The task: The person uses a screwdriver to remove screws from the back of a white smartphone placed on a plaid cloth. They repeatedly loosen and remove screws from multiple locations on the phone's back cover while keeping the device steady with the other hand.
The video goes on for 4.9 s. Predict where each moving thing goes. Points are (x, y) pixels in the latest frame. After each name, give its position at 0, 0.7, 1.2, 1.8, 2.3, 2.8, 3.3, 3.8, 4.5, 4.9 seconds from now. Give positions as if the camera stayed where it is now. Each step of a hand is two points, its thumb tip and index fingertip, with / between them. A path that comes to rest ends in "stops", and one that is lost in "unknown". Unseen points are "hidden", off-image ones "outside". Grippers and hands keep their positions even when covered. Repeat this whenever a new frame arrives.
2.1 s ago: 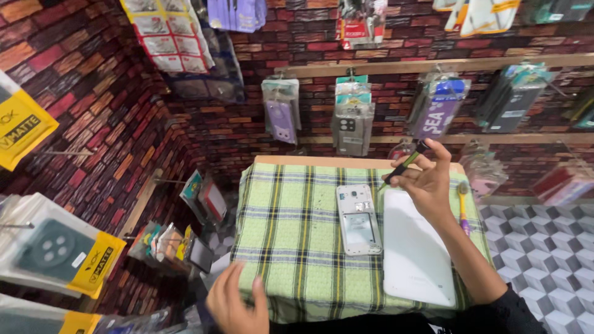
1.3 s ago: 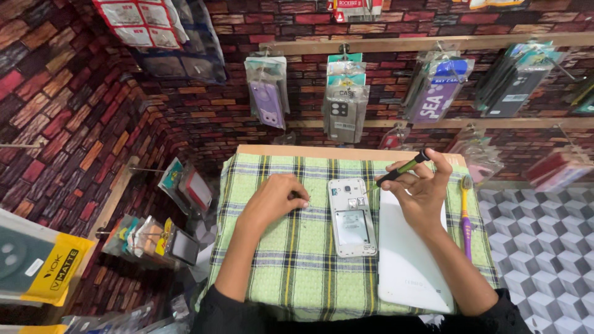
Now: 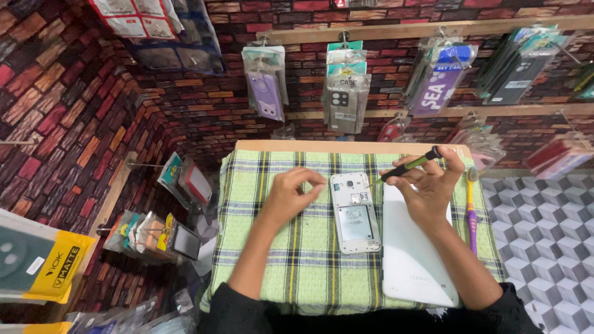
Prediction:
green and black screwdriver: (407, 166) (395, 184) (396, 187) (368, 235) (364, 239) (364, 240) (365, 236) stops
left hand: (324, 185)/(324, 184) (357, 207)/(358, 186) (354, 205)/(357, 188) (316, 166)/(316, 168) (317, 167)/(316, 168) (309, 186)/(312, 182) (311, 209)/(311, 201) (310, 200)/(310, 196) (318, 196)/(317, 187) (317, 191)/(323, 179)
right hand: (393, 179)/(434, 151) (380, 195)/(416, 170) (379, 198)/(416, 172) (364, 252)/(373, 223) (360, 255)/(367, 227) (370, 248)/(376, 233) (358, 253)/(365, 218) (361, 246)/(365, 221) (353, 253)/(363, 224) (351, 252)/(363, 219)

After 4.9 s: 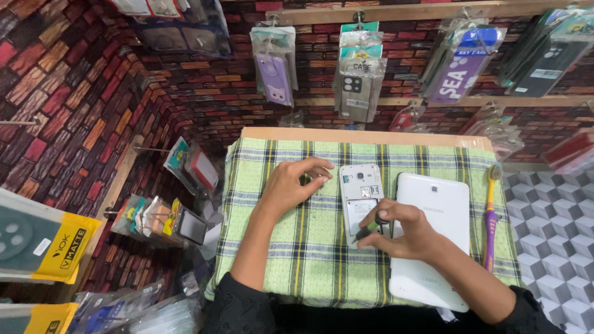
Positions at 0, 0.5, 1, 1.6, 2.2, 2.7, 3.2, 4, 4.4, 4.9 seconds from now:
green and black screwdriver: (370, 227) (372, 221) (395, 203) (397, 204) (394, 202) (390, 207) (384, 226) stops
left hand: (325, 180)/(331, 168) (334, 183)/(335, 179) (353, 210)/(350, 202) (353, 211)/(352, 203) (351, 198)/(349, 186) (320, 169)/(315, 169) (319, 171)/(314, 170) (315, 188)/(317, 182) (317, 184)/(319, 176) (312, 181)/(313, 176)
right hand: (358, 243)/(372, 211) (361, 238)/(383, 205) (372, 211)/(417, 196) (374, 212)/(420, 201) (374, 206)/(415, 199) (380, 221)/(406, 187) (378, 239)/(393, 216) (384, 231)/(388, 211) (376, 234)/(389, 209) (386, 234)/(391, 218)

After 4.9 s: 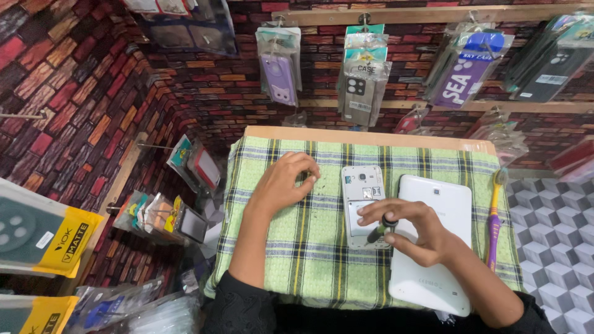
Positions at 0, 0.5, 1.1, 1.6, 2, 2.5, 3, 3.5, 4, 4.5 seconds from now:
green and black screwdriver: (381, 229) (379, 223) (376, 230) (380, 224) (379, 221) (375, 223) (376, 220) (383, 230) (402, 205) (407, 205)
left hand: (314, 181)/(314, 177) (317, 189)/(315, 186) (315, 193)/(314, 190) (311, 192)/(317, 188) (319, 188)/(315, 187) (316, 172)/(311, 171) (317, 171)/(315, 167) (322, 178)/(318, 172) (347, 201)/(347, 194) (352, 202)/(352, 192)
right hand: (386, 237)/(392, 221) (371, 238)/(383, 205) (378, 247)/(385, 221) (371, 242)/(387, 213) (370, 240)/(382, 206) (378, 233)/(382, 210) (373, 235)/(381, 206) (374, 245)/(388, 214) (393, 213)/(427, 193) (390, 210)/(433, 196)

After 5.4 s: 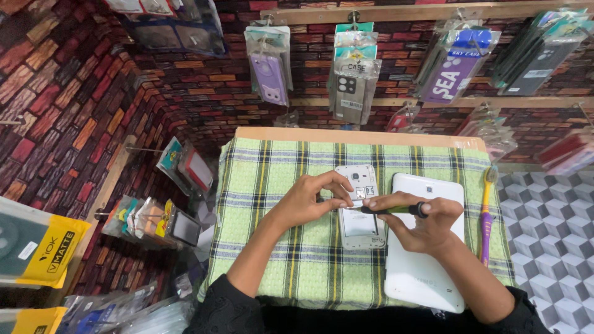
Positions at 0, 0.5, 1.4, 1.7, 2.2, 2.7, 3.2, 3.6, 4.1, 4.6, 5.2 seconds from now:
green and black screwdriver: (394, 210) (401, 219) (387, 228) (389, 224) (383, 217) (389, 227) (394, 226) (394, 223) (400, 222) (402, 228) (398, 229)
left hand: (347, 206)/(350, 191) (312, 166)/(312, 162) (314, 171)/(313, 167) (313, 182)/(314, 177) (315, 183)/(311, 181) (312, 193)/(311, 189) (309, 173)/(309, 169) (317, 171)/(311, 169) (308, 181)/(312, 177) (316, 189)/(313, 184) (318, 188)/(316, 185)
right hand: (380, 215)/(410, 198) (398, 231)/(421, 207) (394, 241)/(398, 218) (388, 249)/(398, 213) (390, 227)/(396, 204) (380, 243)/(401, 214) (386, 235)/(411, 215) (376, 235)/(410, 211) (388, 232)/(416, 213) (384, 231)/(421, 214) (384, 235)/(417, 219)

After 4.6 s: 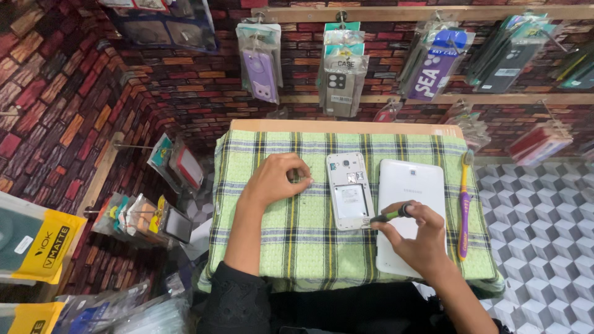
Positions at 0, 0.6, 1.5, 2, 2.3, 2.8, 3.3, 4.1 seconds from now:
green and black screwdriver: (392, 214) (388, 215) (421, 222) (446, 233) (451, 210) (444, 193) (376, 159) (372, 167)
white Samsung tablet: (411, 216) (411, 216) (411, 216) (411, 212) (413, 202) (412, 196) (420, 197) (420, 197)
left hand: (309, 181)/(305, 177) (311, 181)/(309, 177) (310, 179)/(308, 177) (312, 180)/(308, 179) (310, 176)/(307, 177) (315, 174)/(310, 172) (325, 171)/(318, 163) (326, 171)/(328, 163)
right hand: (374, 218)/(409, 200) (375, 222)/(405, 204) (393, 227)/(442, 212) (425, 231)/(483, 230) (434, 211)/(492, 206) (420, 196)/(481, 185) (352, 163)/(401, 147) (353, 171)/(390, 159)

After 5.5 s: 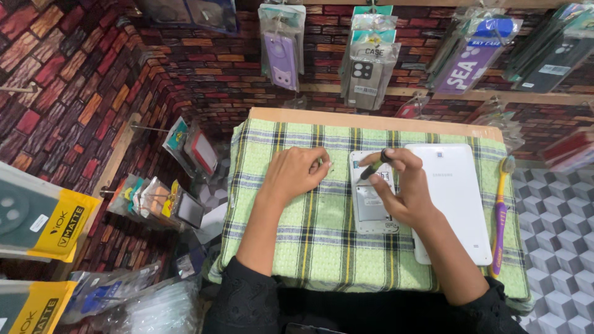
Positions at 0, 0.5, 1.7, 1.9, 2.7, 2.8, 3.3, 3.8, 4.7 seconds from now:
green and black screwdriver: (374, 166) (375, 164) (369, 162) (374, 158) (368, 166) (368, 169) (383, 178) (376, 183) (430, 213)
left hand: (328, 163)/(324, 163) (325, 172)/(324, 170) (332, 169)/(333, 164) (333, 169)/(336, 164) (331, 171)/(343, 145) (331, 172)/(343, 146) (342, 184)/(352, 164) (346, 187)/(356, 164) (331, 148)/(330, 137)
right hand: (369, 179)/(386, 159) (363, 174)/(388, 151) (360, 173)/(383, 145) (363, 178)/(387, 144) (362, 180)/(377, 155) (357, 182)/(375, 159) (358, 187)/(402, 174) (355, 192)/(395, 179) (404, 221)/(454, 208)

